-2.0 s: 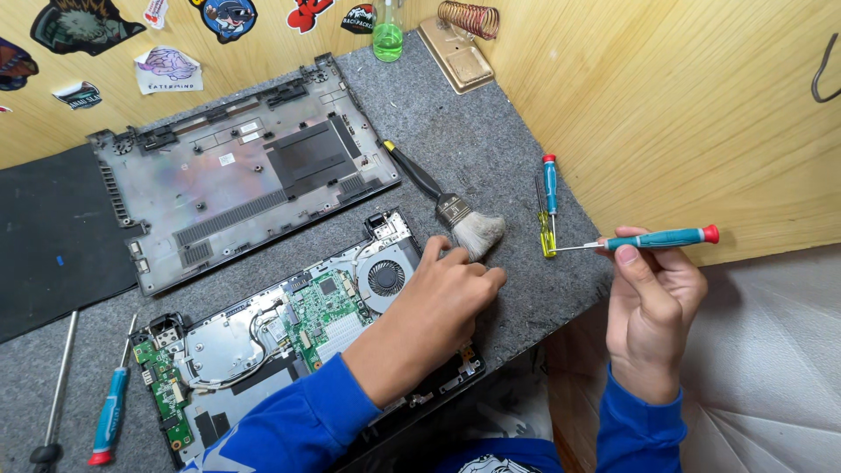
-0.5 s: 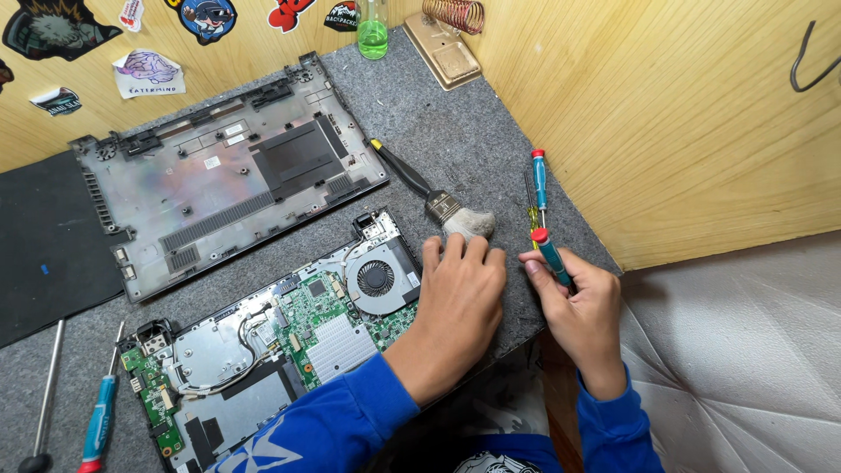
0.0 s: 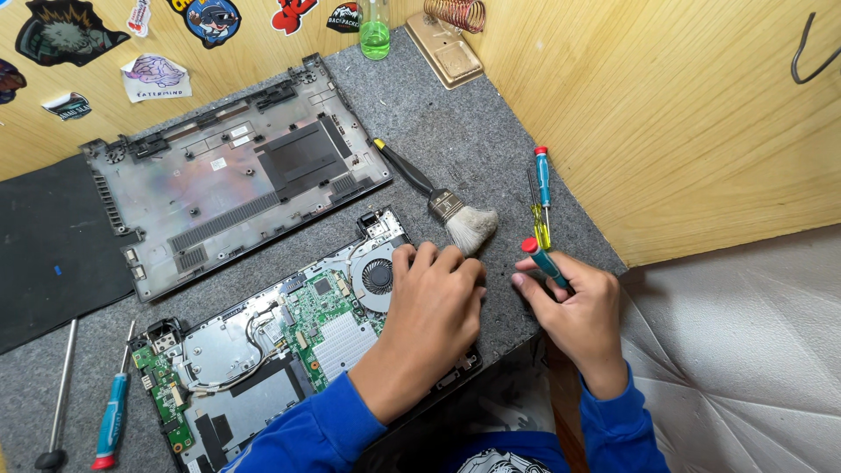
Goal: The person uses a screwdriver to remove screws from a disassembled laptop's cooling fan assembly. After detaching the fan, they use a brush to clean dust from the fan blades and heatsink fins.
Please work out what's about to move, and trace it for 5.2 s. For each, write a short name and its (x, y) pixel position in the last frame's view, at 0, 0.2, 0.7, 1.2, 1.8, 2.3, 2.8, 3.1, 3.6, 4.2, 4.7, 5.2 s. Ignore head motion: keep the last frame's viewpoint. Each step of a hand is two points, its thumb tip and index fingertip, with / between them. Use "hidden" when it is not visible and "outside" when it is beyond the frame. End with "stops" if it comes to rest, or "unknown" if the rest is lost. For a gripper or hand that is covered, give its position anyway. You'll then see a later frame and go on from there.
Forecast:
teal precision screwdriver with red cap: (552, 271) (537, 265) (573, 258) (527, 237) (375, 258) (375, 266) (376, 268) (371, 272) (336, 284) (338, 288) (333, 284) (327, 286)
left hand: (479, 288)/(479, 281) (484, 286)/(479, 282) (492, 272)/(483, 272) (248, 266)/(261, 258) (349, 328)/(351, 313) (348, 342)/(351, 333) (347, 341)/(352, 332) (343, 340)/(350, 333) (317, 295)/(328, 248) (341, 285)/(310, 302) (339, 301)/(322, 253) (338, 292)/(301, 304)
right hand: (517, 274)/(517, 266) (507, 271)/(510, 266) (538, 257)/(538, 256) (495, 254)/(477, 232) (352, 280)/(361, 214) (352, 284)/(359, 231) (352, 284)/(361, 237) (350, 290)/(355, 241) (351, 292)/(355, 272) (369, 299)/(359, 302) (351, 299)/(336, 294) (344, 290)/(349, 284)

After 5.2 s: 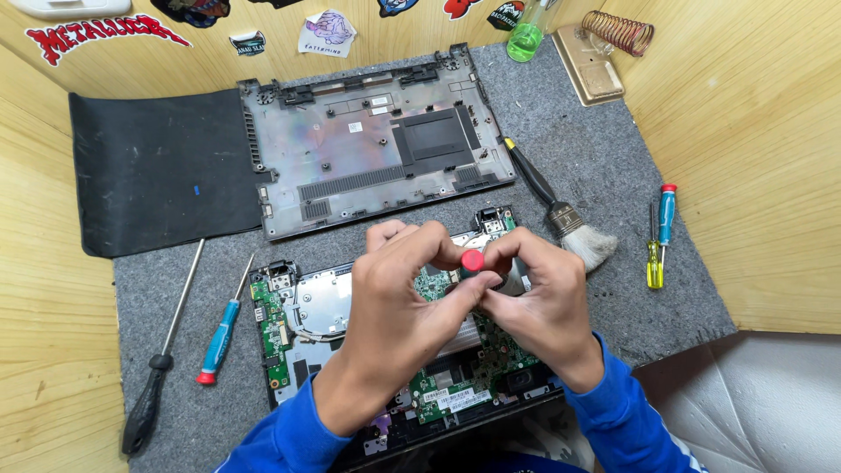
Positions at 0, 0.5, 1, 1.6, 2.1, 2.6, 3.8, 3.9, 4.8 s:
teal precision screwdriver with red cap: (470, 268) (476, 259) (480, 266) (480, 265) (489, 256) (490, 261) (608, 225) (678, 241) (723, 297)
left hand: (495, 276)/(459, 278) (483, 275)/(495, 242) (491, 280)/(509, 240) (502, 276)/(496, 245) (491, 270)/(505, 234) (489, 270)/(508, 237) (491, 286)/(488, 289) (510, 295)/(505, 296) (586, 315)/(578, 297)
right hand: (471, 276)/(482, 271) (472, 280)/(468, 263) (474, 281)/(462, 266) (474, 286)/(468, 262) (477, 277)/(484, 258) (477, 277)/(486, 264) (592, 248)/(594, 220) (655, 258)/(665, 231) (711, 309)/(713, 290)

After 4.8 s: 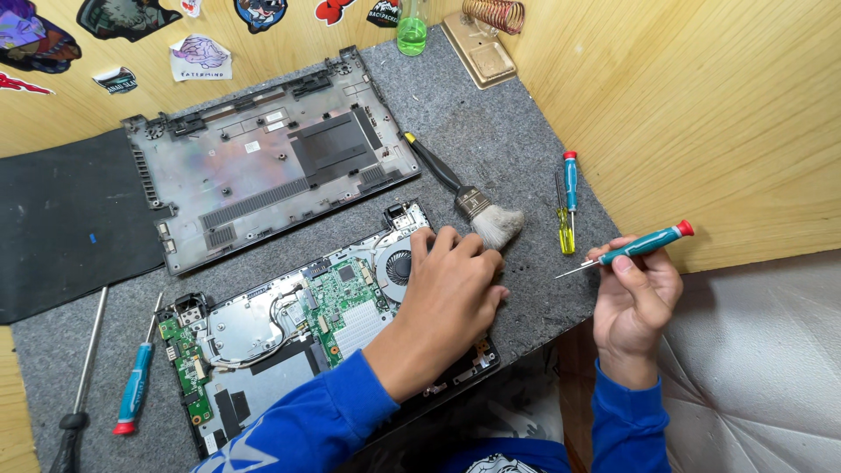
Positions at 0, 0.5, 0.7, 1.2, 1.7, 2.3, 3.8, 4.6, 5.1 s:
teal precision screwdriver with red cap: (629, 250) (578, 254) (499, 252) (508, 247) (522, 246) (473, 269) (604, 205) hidden hidden
laptop cooling fan: (398, 267) (398, 267) (398, 267) (406, 268) (401, 265) (397, 268) (298, 301) (288, 318) (290, 291)
black-handled paintbrush with yellow tip: (463, 192) (463, 192) (463, 192) (463, 192) (463, 192) (463, 192) (463, 192) (463, 192) (463, 162)
left hand: (500, 291)/(491, 276) (327, 260)/(340, 250) (366, 288)/(369, 260) (410, 307)/(395, 255) (412, 302)/(391, 264) (409, 305)/(383, 269) (341, 329)/(288, 250) (245, 306)/(256, 288) (237, 245)/(281, 239)
right hand: (620, 263)/(622, 244) (566, 266)/(571, 244) (494, 264)/(502, 242) (505, 261)/(512, 235) (516, 260)/(521, 234) (441, 285)/(432, 249) (594, 203)/(592, 182) (459, 197)/(462, 160) (465, 183)/(463, 160)

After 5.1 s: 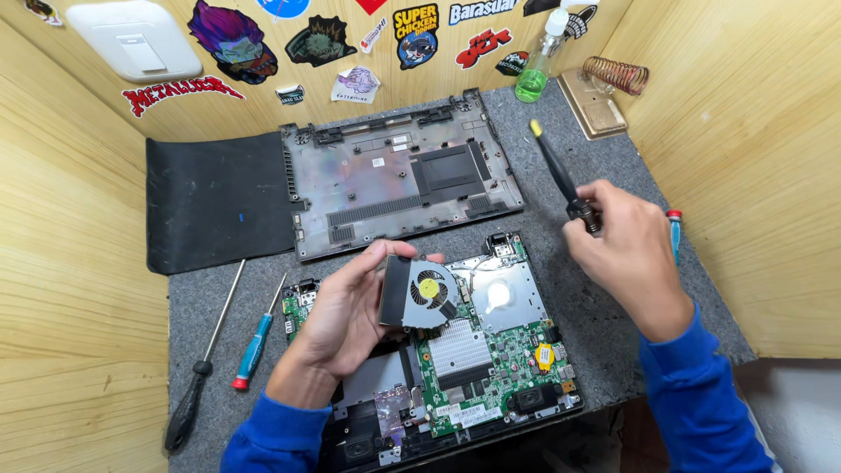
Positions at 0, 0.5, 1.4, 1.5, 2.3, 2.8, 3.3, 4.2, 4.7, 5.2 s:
laptop cooling fan: (420, 292) (424, 285) (419, 282) (419, 274) (431, 286) (427, 285) stops
black-handled paintbrush with yellow tip: (576, 204) (487, 215) (504, 250) (489, 268) (532, 243) (544, 225) (540, 200) (542, 241) (535, 211) (500, 275)
left hand: (382, 243)/(411, 245) (389, 256)/(419, 236) (377, 249)/(422, 234) (370, 248)/(420, 237) (357, 248)/(436, 238) (373, 256)/(429, 238) (403, 275)/(421, 247) (398, 270)/(425, 251) (388, 259)/(431, 245) (371, 251)/(432, 240)
right hand: (576, 223)/(575, 202) (455, 229)/(460, 215) (460, 270)/(478, 249) (448, 294)/(462, 271) (469, 252)/(497, 246) (490, 238)/(512, 230) (505, 217)/(519, 200) (506, 270)/(515, 254) (507, 228)/(509, 222) (461, 290)/(479, 279)

